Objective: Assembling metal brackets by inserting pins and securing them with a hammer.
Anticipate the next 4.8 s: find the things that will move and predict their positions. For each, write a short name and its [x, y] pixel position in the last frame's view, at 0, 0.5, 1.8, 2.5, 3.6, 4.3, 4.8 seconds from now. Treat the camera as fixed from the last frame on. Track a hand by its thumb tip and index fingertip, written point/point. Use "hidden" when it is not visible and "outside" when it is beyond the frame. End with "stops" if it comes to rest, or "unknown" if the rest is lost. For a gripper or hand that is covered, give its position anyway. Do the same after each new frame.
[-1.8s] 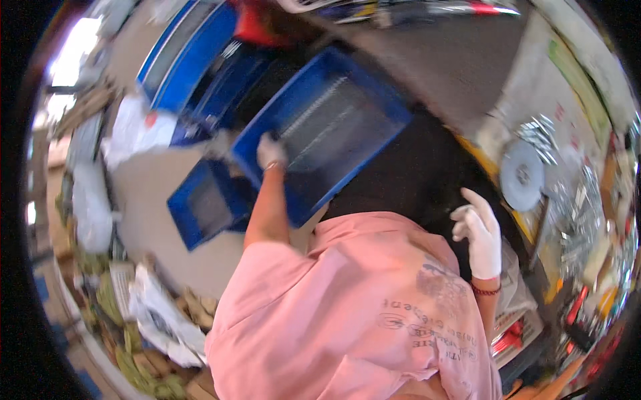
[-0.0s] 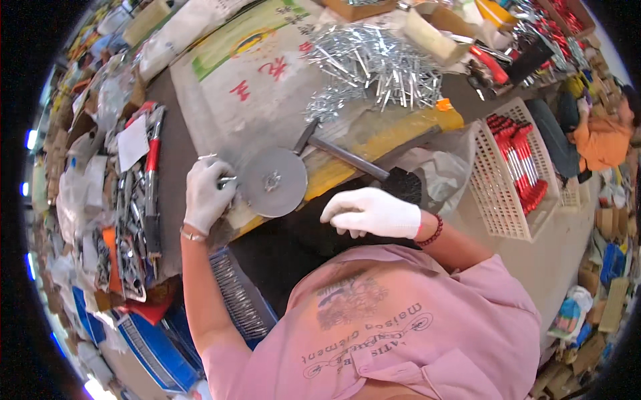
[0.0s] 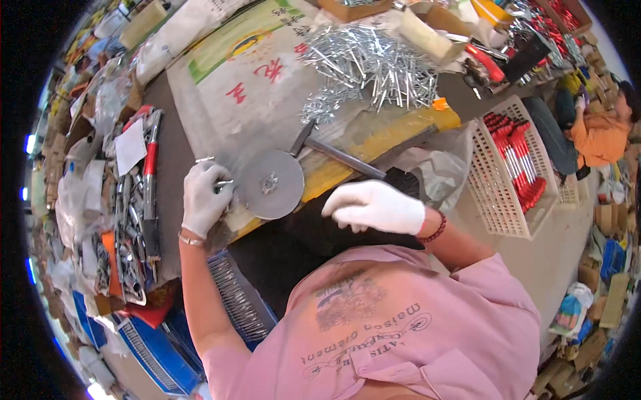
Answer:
hammer with dark handle: [335, 156] [335, 156] [335, 156] [335, 156] [335, 156] [322, 162] [313, 167]
short silver metal socket: [224, 183] [219, 176] [273, 197] [272, 205] [275, 198] stops
left hand: [228, 182]/[226, 176] [222, 178]/[219, 175] [270, 204]/[268, 199] [271, 211]/[267, 206] [272, 207]/[270, 203] stops
right hand: [340, 211]/[331, 211] [385, 102]/[380, 98] [307, 184]/[303, 185] [335, 136]/[331, 134] [287, 190]/[285, 190] [310, 170]/[294, 151] [335, 178]/[314, 156]

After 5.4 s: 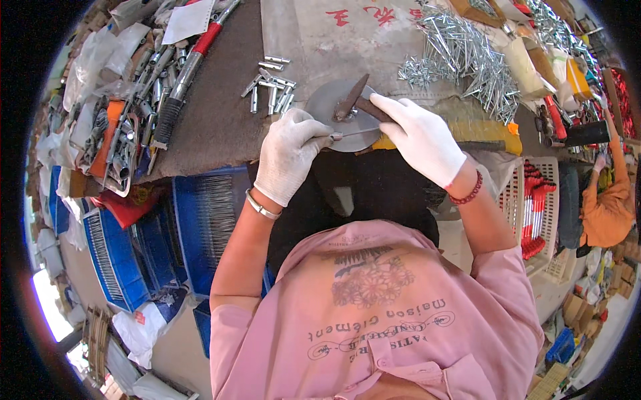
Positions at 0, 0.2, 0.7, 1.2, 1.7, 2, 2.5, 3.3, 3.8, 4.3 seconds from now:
short silver metal socket: [335, 136] [334, 137] [330, 141] [221, 206] [225, 253] hidden hidden hidden hidden hidden
thin silver metal rod: [361, 132] [359, 139] [346, 170] [250, 216] [242, 258] hidden hidden hidden hidden hidden
left hand: [327, 143]/[326, 136] [329, 144]/[327, 135] [324, 159]/[311, 130] [232, 214]/[221, 208] [226, 253]/[218, 254] [203, 247]/[201, 251] [285, 106]/[280, 99] [328, 141]/[324, 132] stops
right hand: [385, 131]/[375, 101] [380, 142]/[380, 125] [353, 192]/[349, 188] [352, 189]/[336, 168] [348, 186]/[335, 171] [345, 196]/[334, 183] [352, 206]/[343, 199] [465, 94]/[462, 96] [381, 129]/[377, 125] [377, 133]/[375, 133]

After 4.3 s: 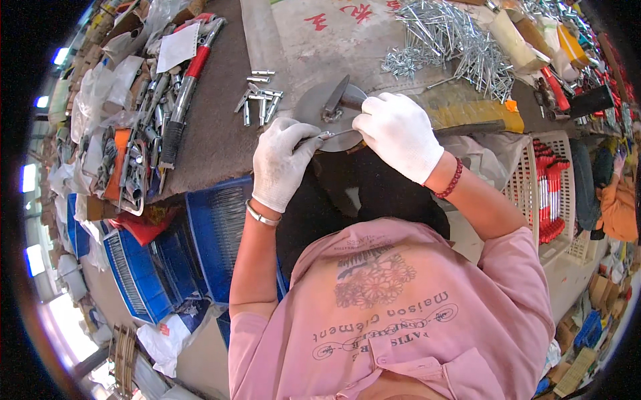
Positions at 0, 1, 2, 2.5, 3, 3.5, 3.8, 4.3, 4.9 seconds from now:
hammer with dark handle: [356, 102] [356, 102] [356, 102] [356, 102] [361, 119] [355, 99] [361, 102] stops
short silver metal socket: [324, 135] hidden [323, 136] [322, 133] [324, 136] [324, 137] [324, 142] [307, 147] [238, 259]
thin silver metal rod: [345, 131] hidden hidden hidden [348, 129] [351, 131] [344, 152] [329, 174] [255, 261]
right hand: [368, 129]/[366, 130] [405, 80]/[404, 79] [337, 131]/[340, 126] [342, 132]/[337, 125] [387, 134]/[366, 109] [375, 122]/[361, 104] [362, 163]/[362, 155] [339, 193]/[336, 185] [337, 189]/[325, 177]

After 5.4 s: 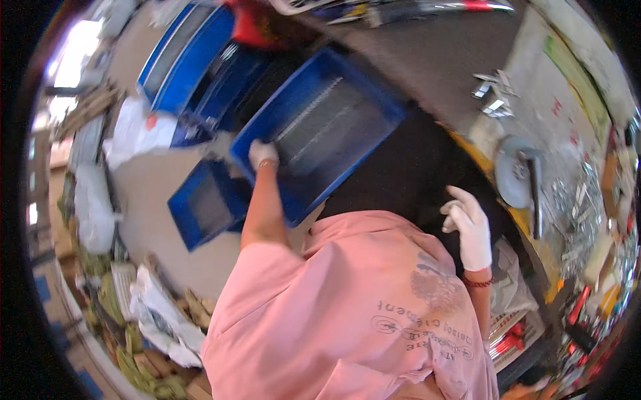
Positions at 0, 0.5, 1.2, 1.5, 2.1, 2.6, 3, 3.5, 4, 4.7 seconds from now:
short silver metal socket: hidden [474, 99] [500, 169] [496, 168] [496, 169] [490, 169] [491, 170] [491, 171] [492, 172] hidden
thin silver metal rod: hidden hidden [570, 208] [515, 190] [500, 176] [497, 178] [505, 188] [506, 188] hidden hidden
left hand: [277, 139]/[271, 138] [471, 102]/[475, 92] [497, 169]/[500, 165] [492, 170]/[494, 163] [490, 164]/[495, 160] [482, 166]/[488, 164] [484, 169]/[490, 166] [484, 168]/[490, 165] [483, 168]/[489, 164] [492, 169]/[494, 163]
right hand: [456, 208]/[451, 191] [450, 216]/[445, 201] [554, 222]/[553, 222] [523, 204]/[523, 198] [506, 189]/[505, 188] [507, 191]/[507, 186] [551, 210]/[551, 210] [546, 205]/[547, 204] [509, 179]/[510, 179] [504, 179]/[506, 177]

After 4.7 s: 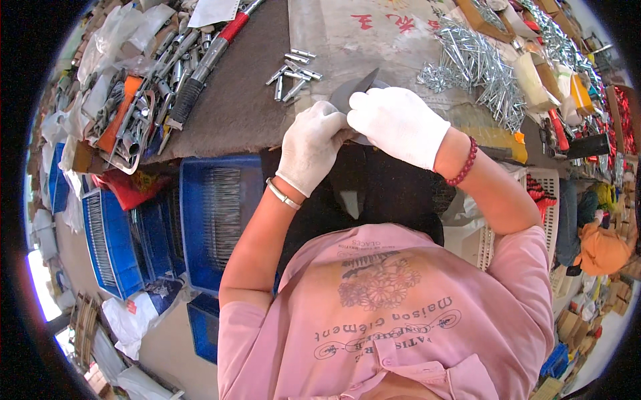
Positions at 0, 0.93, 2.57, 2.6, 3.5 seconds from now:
hammer with dark handle: [379, 86] [387, 135] [399, 108] stops
short silver metal socket: hidden [351, 129] [216, 244] [217, 248] hidden
thin silver metal rod: hidden [392, 130] [232, 250] [233, 254] hidden
left hand: [348, 130]/[344, 125] [344, 134]/[343, 127] [223, 245]/[216, 243] [222, 248]/[216, 247] [186, 168]/[182, 165]
right hand: [365, 126]/[366, 123] [418, 156]/[397, 136] [357, 186]/[343, 165] [356, 186]/[342, 166] [351, 201]/[341, 186]

